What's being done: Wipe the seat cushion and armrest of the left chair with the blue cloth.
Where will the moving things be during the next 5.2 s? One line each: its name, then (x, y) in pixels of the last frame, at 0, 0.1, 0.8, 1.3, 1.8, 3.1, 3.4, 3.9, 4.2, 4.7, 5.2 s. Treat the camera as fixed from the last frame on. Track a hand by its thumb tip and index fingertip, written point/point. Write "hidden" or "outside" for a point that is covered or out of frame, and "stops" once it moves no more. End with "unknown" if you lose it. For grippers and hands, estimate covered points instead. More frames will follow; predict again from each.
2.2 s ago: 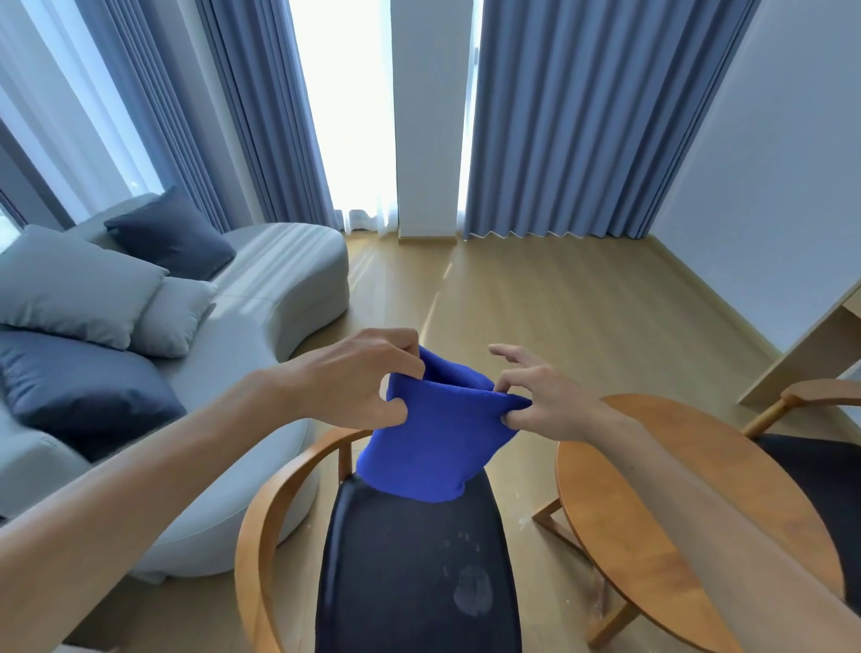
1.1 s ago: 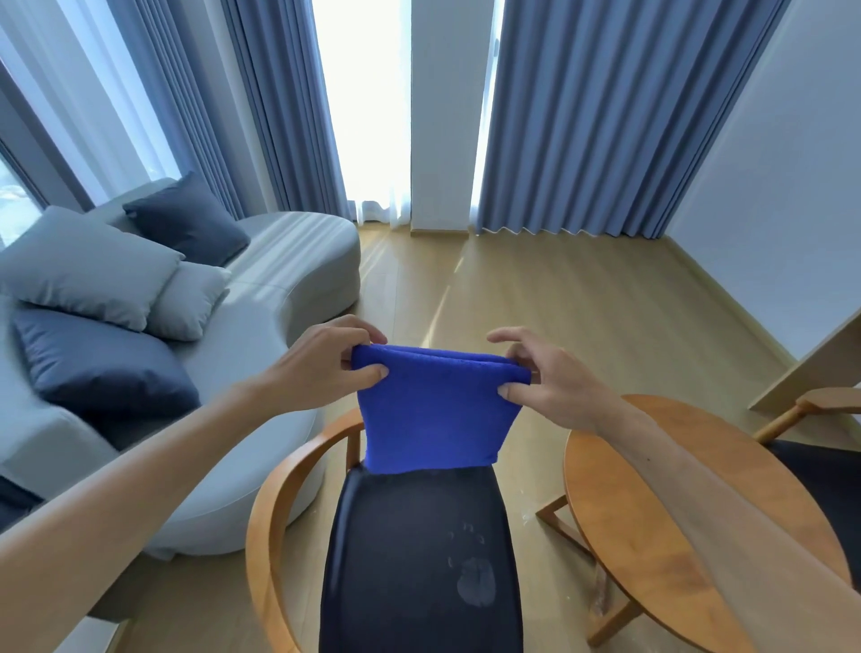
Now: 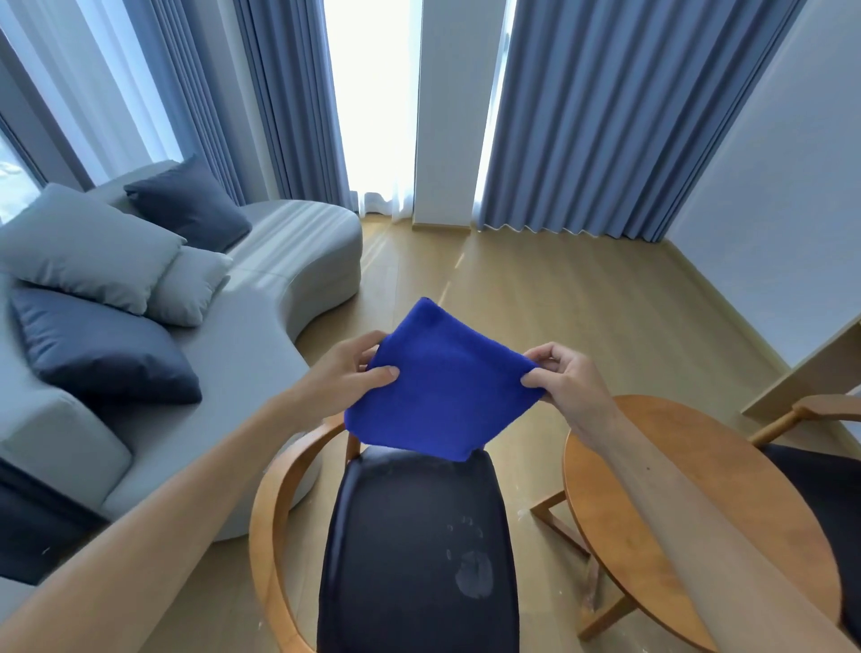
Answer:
blue cloth: (441, 385) (442, 389) (433, 413) (447, 412) (459, 460) (452, 561) (481, 499) (471, 462) (418, 565) (420, 500) (427, 540)
left hand: (398, 367)/(412, 351) (401, 363)/(418, 351) (424, 356)/(409, 360) (427, 385)/(436, 358) (455, 421)/(451, 404) (389, 537)/(380, 508) (389, 540)/(380, 510) (389, 539)/(380, 509) (376, 548)/(374, 511) (392, 581)/(375, 520) (392, 583)/(375, 521)
right hand: (525, 380)/(521, 366) (523, 402)/(511, 376) (454, 374)/(459, 375) (462, 396)/(451, 357) (452, 450)/(460, 421) (461, 566)/(439, 556) (472, 500)/(471, 479) (461, 454)/(460, 436) (428, 573)/(402, 564) (417, 505)/(410, 485) (417, 566)/(407, 538)

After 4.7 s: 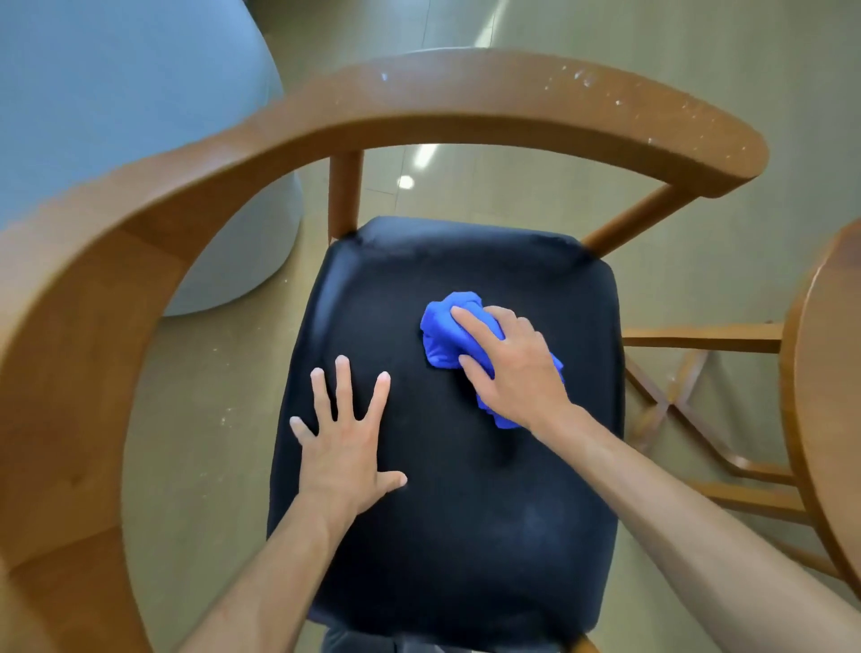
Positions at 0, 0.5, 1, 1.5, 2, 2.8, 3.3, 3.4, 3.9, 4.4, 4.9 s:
blue cloth: (478, 350) (483, 426) (496, 353) (509, 504) outside outside outside outside outside outside outside
left hand: (407, 475)/(381, 370) (406, 476)/(381, 370) (407, 471)/(382, 368) (373, 467)/(365, 381) (204, 577)/(225, 493) outside/(74, 611) outside outside outside outside outside
right hand: (472, 358)/(460, 316) (458, 471)/(442, 413) (480, 358)/(476, 314) (486, 503)/(479, 452) (429, 631)/(468, 529) outside outside outside outside outside outside

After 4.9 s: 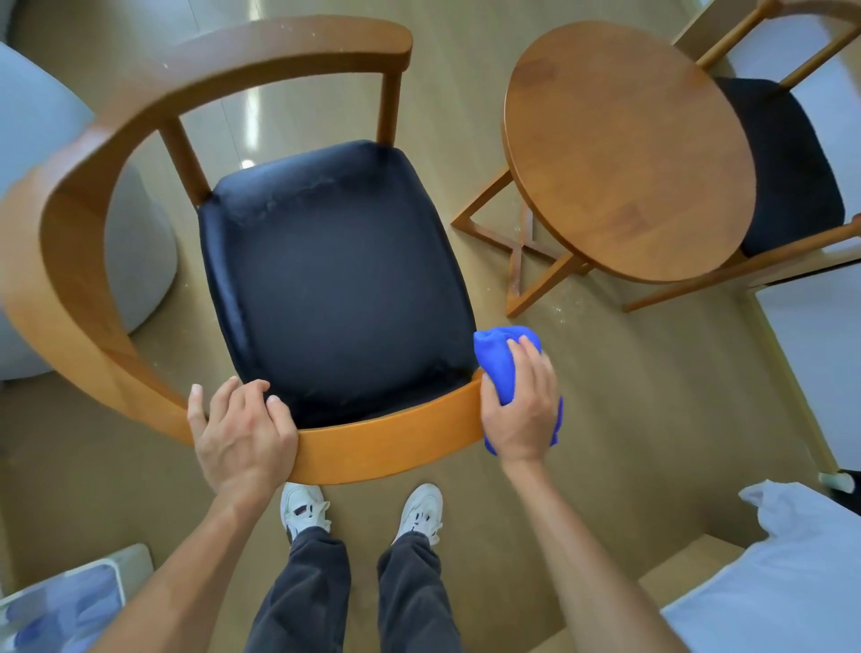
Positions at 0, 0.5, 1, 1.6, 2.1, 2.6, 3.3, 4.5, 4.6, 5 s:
blue cloth: (514, 377) (339, 439) (296, 434) (267, 437) (48, 296) (37, 222) (40, 239) (91, 122) (112, 104) (336, 30)
left hand: (269, 398)/(266, 398) (360, 440)/(325, 395) (300, 440)/(311, 416) (299, 433)/(297, 427) (91, 291)/(96, 287) (69, 211)/(77, 214) (64, 245)/(104, 236) (79, 143)/(75, 158) (99, 127)/(96, 142) (132, 92)/(117, 124)
right hand: (491, 380)/(511, 349) (383, 416)/(374, 381) (420, 380)/(419, 406) (358, 388)/(362, 403) (231, 417)/(253, 418) (229, 417)/(250, 421) (226, 426)/(236, 437) (84, 127)/(96, 113) (93, 108)/(113, 97) (334, 32)/(338, 8)

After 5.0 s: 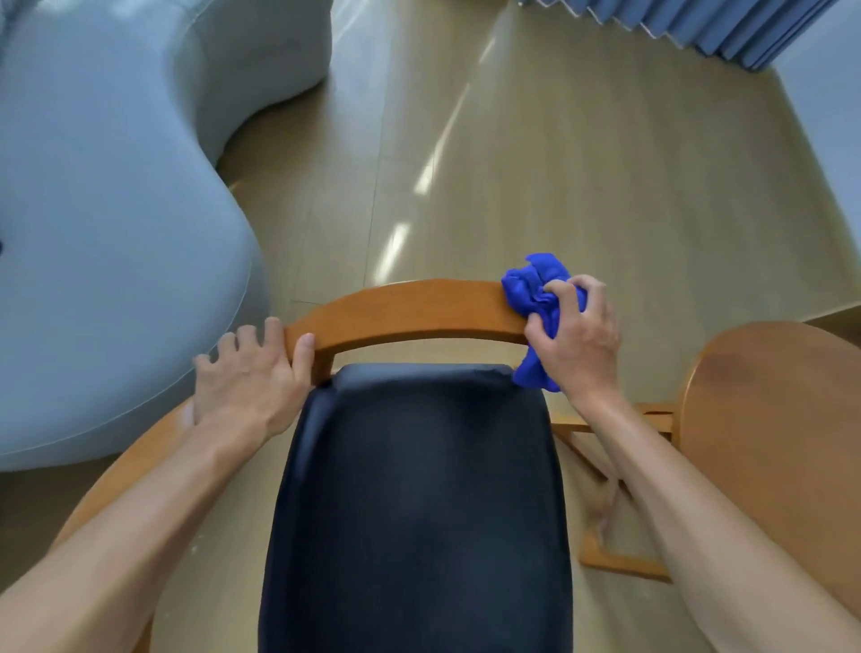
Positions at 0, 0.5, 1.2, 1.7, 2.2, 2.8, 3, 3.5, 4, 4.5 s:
blue cloth: (541, 312) (391, 284) (505, 296) (546, 315) (443, 425) (517, 402) (523, 422) (381, 405) (450, 399) (383, 494)
left hand: (304, 334)/(273, 341) (304, 337)/(271, 346) (307, 335)/(270, 348) (307, 337)/(269, 342) (390, 474)/(368, 406) (409, 498)/(383, 414) (410, 498)/(384, 414) (407, 500)/(366, 422) (384, 513)/(341, 433) (341, 527)/(312, 452)
right hand: (539, 315)/(552, 293) (366, 300)/(395, 273) (497, 297)/(517, 284) (537, 317)/(552, 295) (440, 418)/(455, 397) (523, 401)/(517, 375) (533, 416)/(534, 392) (388, 412)/(371, 396) (447, 400)/(448, 375) (396, 508)/(365, 497)

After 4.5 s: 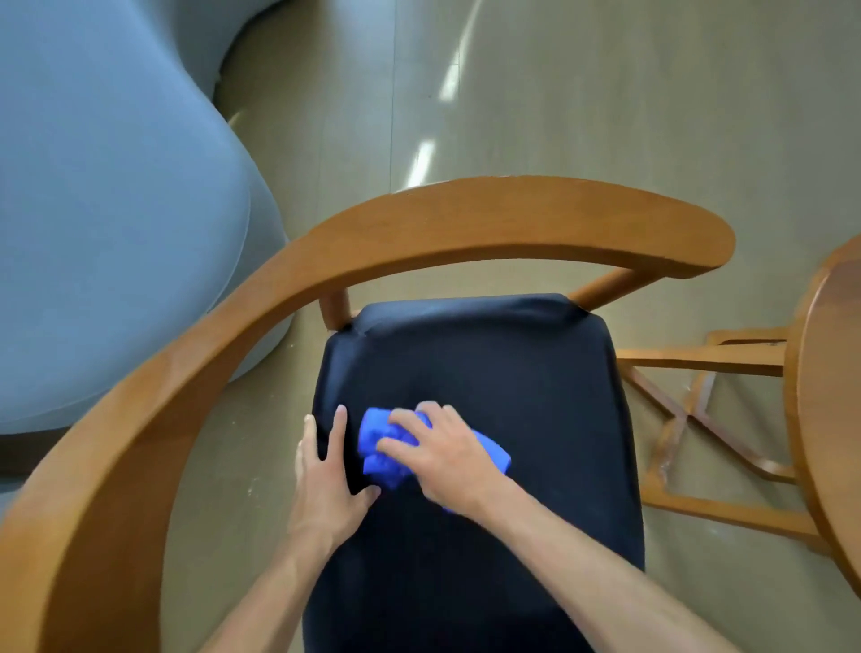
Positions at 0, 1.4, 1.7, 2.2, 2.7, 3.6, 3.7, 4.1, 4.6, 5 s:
blue cloth: (417, 448) (585, 386) outside (504, 506) outside hidden hidden hidden hidden hidden
left hand: (374, 483)/(334, 404) (375, 482)/(337, 404) (372, 483)/(338, 406) (445, 526)/(436, 496) unknown
right hand: (433, 464)/(397, 452) (599, 403)/(586, 366) outside (515, 506)/(502, 464) outside unknown

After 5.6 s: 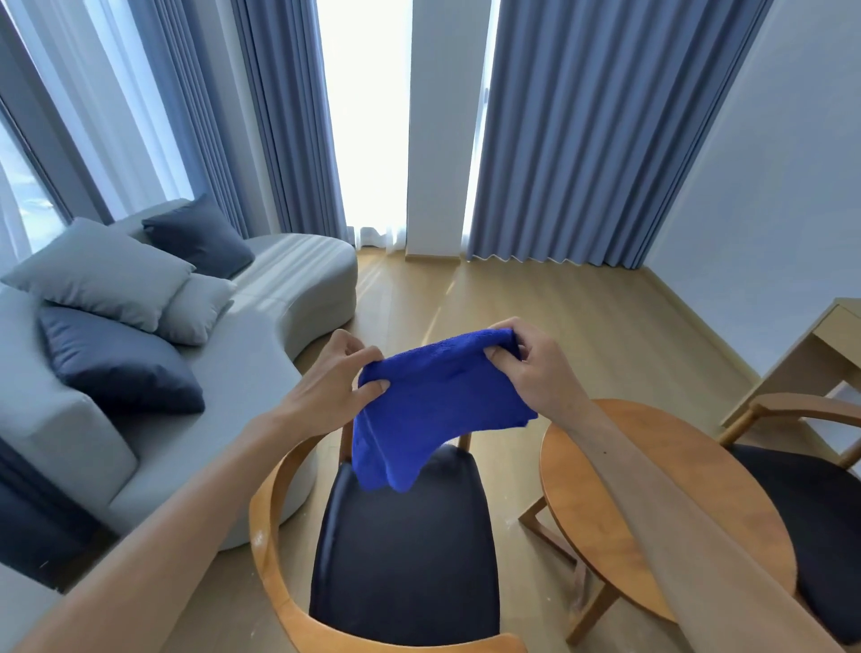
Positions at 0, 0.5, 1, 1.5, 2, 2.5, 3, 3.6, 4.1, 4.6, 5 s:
blue cloth: (433, 401) (443, 427) (437, 415) (434, 432) (445, 419) (434, 439) (464, 428) (492, 408) (467, 468) (461, 489) (488, 484)
left hand: (384, 380)/(385, 375) (433, 347)/(435, 355) (401, 353)/(404, 352) (387, 372)/(384, 368) (407, 347)/(413, 344) (436, 347)/(456, 342) (423, 445)/(449, 410) (380, 445)/(378, 452) (407, 431)/(412, 439) (433, 434)/(459, 437) (422, 455)/(422, 432)
right hand: (489, 346)/(481, 343) (452, 362)/(448, 335) (502, 344)/(488, 340) (499, 351)/(486, 357) (511, 341)/(497, 343) (488, 369)/(475, 319) (456, 335)/(448, 328) (589, 308)/(576, 304) (530, 414)/(530, 417) (466, 472)/(471, 435) (519, 439)/(501, 427)

